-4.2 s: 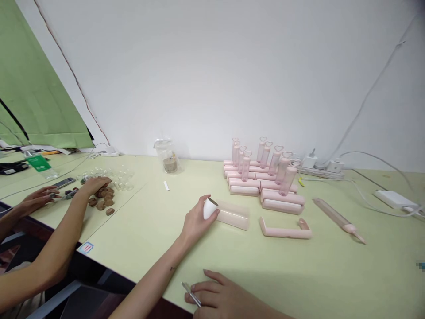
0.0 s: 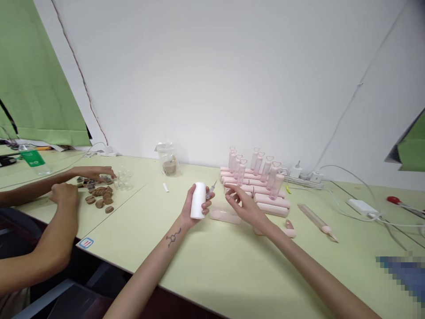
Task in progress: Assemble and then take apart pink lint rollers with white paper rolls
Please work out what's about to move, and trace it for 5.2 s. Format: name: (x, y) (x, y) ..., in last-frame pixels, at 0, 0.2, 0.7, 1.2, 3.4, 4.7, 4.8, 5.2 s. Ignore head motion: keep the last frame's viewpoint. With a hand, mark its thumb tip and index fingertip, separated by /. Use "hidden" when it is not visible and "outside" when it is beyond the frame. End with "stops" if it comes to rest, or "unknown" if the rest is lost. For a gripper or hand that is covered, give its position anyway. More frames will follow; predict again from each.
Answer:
white paper roll: (198, 200) (215, 192) (241, 189) (244, 194) (226, 190) (215, 197) (214, 197) (211, 193)
translucent roller cover: (224, 215) (224, 215) (224, 215) (224, 215) (224, 215) (217, 202) (217, 202) (215, 196)
pink roller frame: (282, 232) (282, 232) (282, 232) (282, 232) (283, 223) (345, 199) (343, 203) (326, 198)
pink handle cap with loop: (329, 232) (329, 232) (329, 232) (329, 232) (329, 232) (329, 232) (329, 232) (304, 234)
small clear-handled screwdriver: (211, 190) (231, 189) (263, 169) hidden (383, 253) hidden hidden hidden
left hand: (198, 185)/(208, 189) (213, 177)/(226, 185) (243, 201)/(238, 190) (244, 205)/(238, 192) (267, 239)/(270, 229) (215, 201)/(211, 189) (213, 201)/(210, 191) (234, 212)/(234, 193)
right hand: (229, 197)/(222, 188) (234, 194)/(225, 185) (261, 161)/(264, 168) (237, 188)/(239, 193) (333, 253)/(316, 255) (351, 207)/(357, 205) (355, 212)/(361, 212) (319, 235)/(323, 238)

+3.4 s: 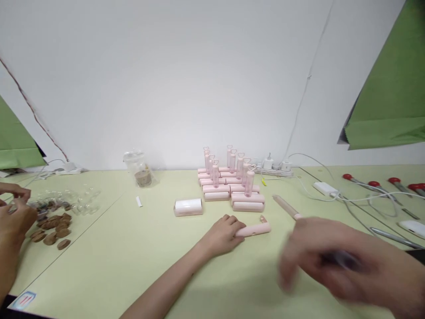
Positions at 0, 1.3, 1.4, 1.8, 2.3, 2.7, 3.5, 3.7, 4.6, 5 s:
pink roller frame: (253, 229) (308, 191) (307, 195) (292, 194) stops
clear pink handle tube: (284, 206) (284, 206) (284, 206) (283, 213) (236, 244) (234, 252) (209, 238) (229, 235) (297, 208) (305, 204)
pink handle cap with loop: (298, 216) (298, 216) (298, 216) (278, 227) (243, 244) (247, 254) (254, 247) (247, 240) (306, 214) (315, 219)
small clear-handled screwdriver: (342, 260) hidden hidden hidden hidden (262, 255) (291, 249) (299, 248) hidden hidden
left hand: (246, 242)/(248, 230) (194, 209)/(189, 196) (191, 209)/(188, 198) (211, 219)/(208, 199) (233, 246)/(233, 243) (237, 243)/(228, 249) (215, 237)/(210, 242) (221, 242)/(229, 232) (225, 236)/(227, 226) (197, 208)/(190, 195)
right hand: (296, 268)/(282, 267) (316, 193)/(321, 191) (320, 198)/(325, 196) (293, 226)/(297, 228) (242, 239)/(250, 248) (246, 256)/(251, 261) (261, 245)/(250, 248) (256, 233)/(253, 238) (311, 213)/(321, 219) (314, 206)/(320, 208)

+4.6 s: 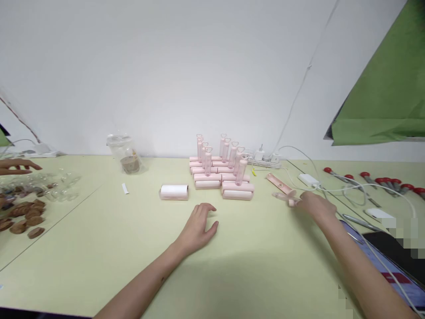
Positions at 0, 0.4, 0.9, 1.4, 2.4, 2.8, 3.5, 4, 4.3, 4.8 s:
translucent roller cover: (174, 197) (183, 196) (169, 193) stops
clear pink handle tube: (284, 197) (294, 193) stops
pink handle cap with loop: (293, 202) (301, 206) (315, 213) stops
small clear-handled screwdriver: hidden hidden hidden (280, 196) (232, 190) (220, 205) (277, 185) (271, 186) (226, 191) (251, 203)
white paper roll: (237, 194) (237, 194) (235, 202) (227, 218) (201, 221) (200, 215) (224, 228) (224, 225) (217, 217) (220, 233)
pink roller frame: (238, 187) (238, 187) (236, 194) (222, 211) hidden hidden (227, 218) (222, 215) (216, 207) (233, 231)
translucent roller cover: (237, 198) (237, 198) (235, 206) (228, 222) (199, 225) (196, 217) (225, 232) (225, 229) (218, 221) (203, 204)
clear pink handle tube: (240, 172) (240, 172) (239, 178) (224, 195) hidden hidden (227, 197) (224, 200) (224, 193) (246, 210)
pink handle cap with loop: (243, 159) (243, 159) (242, 165) (226, 181) (224, 188) hidden hidden hidden (279, 187) (279, 187)
left hand: (215, 223)/(217, 213) (188, 196)/(181, 183) (216, 212)/(201, 185) (224, 223)/(212, 190) (237, 200)/(239, 204) (236, 211)/(231, 213) (242, 199)/(235, 201) (218, 235)/(209, 202) (208, 221)/(203, 199) (213, 198)/(228, 208)
right hand: (295, 201)/(304, 207) (298, 195)/(303, 197) (245, 203)/(244, 193) (298, 177)/(282, 189) (224, 188)/(231, 197) (224, 205)/(232, 209) (275, 182)/(282, 184) (267, 191)/(277, 189) (217, 195)/(222, 197) (241, 214)/(236, 205)

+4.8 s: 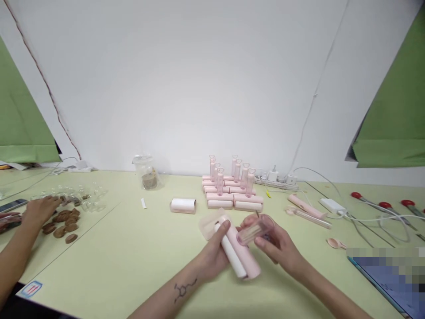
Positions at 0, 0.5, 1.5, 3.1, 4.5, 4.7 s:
small clear-handled screwdriver: (261, 225) (249, 251) (296, 212) hidden hidden (252, 243)
white paper roll: (231, 253) (230, 278) (224, 263) (234, 247) (225, 228) (226, 230)
pink roller frame: (244, 253) (244, 276) (236, 264) (235, 230) hidden (302, 224)
clear pink handle tube: (254, 230) (278, 262) (287, 207) stops
left hand: (224, 217)/(239, 229) (239, 248)/(238, 256) (233, 237)/(229, 238) (241, 249)/(234, 233) (235, 225)/(225, 219) (235, 233)/(227, 222)
right hand: (252, 236)/(247, 227) (253, 255)/(266, 268) (292, 212)/(292, 214) (256, 246)/(238, 224) unknown

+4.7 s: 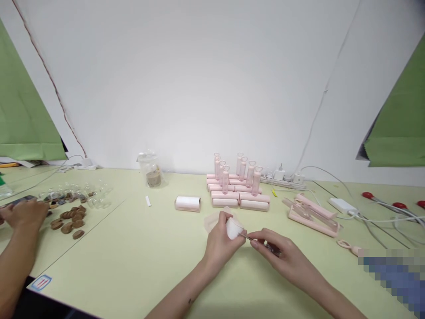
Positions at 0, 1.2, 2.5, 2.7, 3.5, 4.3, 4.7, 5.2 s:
small clear-handled screwdriver: (260, 242) (258, 245) (246, 241) (253, 239) (247, 240) hidden hidden (242, 178)
white paper roll: (233, 229) (232, 236) (235, 239) (236, 239) (226, 262) (227, 261) (234, 252) (226, 196)
round pink roll end plug: hidden hidden (239, 232) (241, 232) hidden (218, 218) hidden hidden
left hand: (243, 231)/(234, 220) (242, 239)/(234, 227) (241, 245)/(237, 230) (241, 246)/(242, 235) (243, 263)/(238, 254) (249, 269)/(241, 247) (247, 268)/(245, 241) (233, 199)/(228, 190)
right hand: (253, 239)/(245, 236) (254, 242)/(244, 239) (257, 250)/(239, 234) (259, 244)/(243, 232) (246, 240)/(245, 252) (223, 211)/(231, 215) (218, 207)/(224, 213) (247, 172)/(248, 172)

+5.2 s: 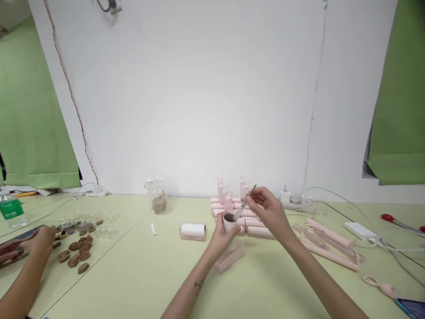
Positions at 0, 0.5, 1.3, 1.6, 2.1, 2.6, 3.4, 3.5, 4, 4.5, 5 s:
small clear-handled screwdriver: (244, 204) (254, 204) (281, 203) (280, 204) (292, 215) (285, 188) (285, 268) (286, 261) (284, 273) (279, 269) hidden
white paper roll: (230, 222) (235, 231) (225, 232) (225, 244) (227, 247) (190, 243) (193, 230) stops
translucent roller cover: (230, 258) (230, 258) (230, 258) (230, 258) (231, 259) (191, 251) (193, 237) stops
pink lint roller: (259, 227) (259, 227) (259, 227) (259, 227) (259, 227) (259, 227) (247, 297) (247, 301) (232, 311) (229, 318) (225, 297)
pink handle cap with loop: (261, 195) (261, 195) (261, 195) (261, 195) (261, 195) (261, 195) (275, 253) (263, 242) (270, 258) (275, 270) (281, 292)
left hand: (239, 226)/(233, 216) (245, 235)/(236, 221) (234, 237)/(227, 227) (224, 251)/(218, 236) (229, 255)/(224, 241) (181, 244)/(184, 236) (268, 283)/(265, 269) (259, 273)/(253, 273) (248, 282)/(244, 281) (249, 291)/(247, 290) (262, 313)/(250, 308)
right hand: (247, 198)/(249, 198) (237, 223)/(237, 230) (287, 189)/(285, 190) (284, 189)/(282, 190) (300, 199)/(296, 199) (277, 192)/(277, 190) (268, 270)/(258, 250) (273, 264)/(263, 244) (277, 277)/(263, 251) (271, 270)/(264, 261) (279, 279)/(289, 303)

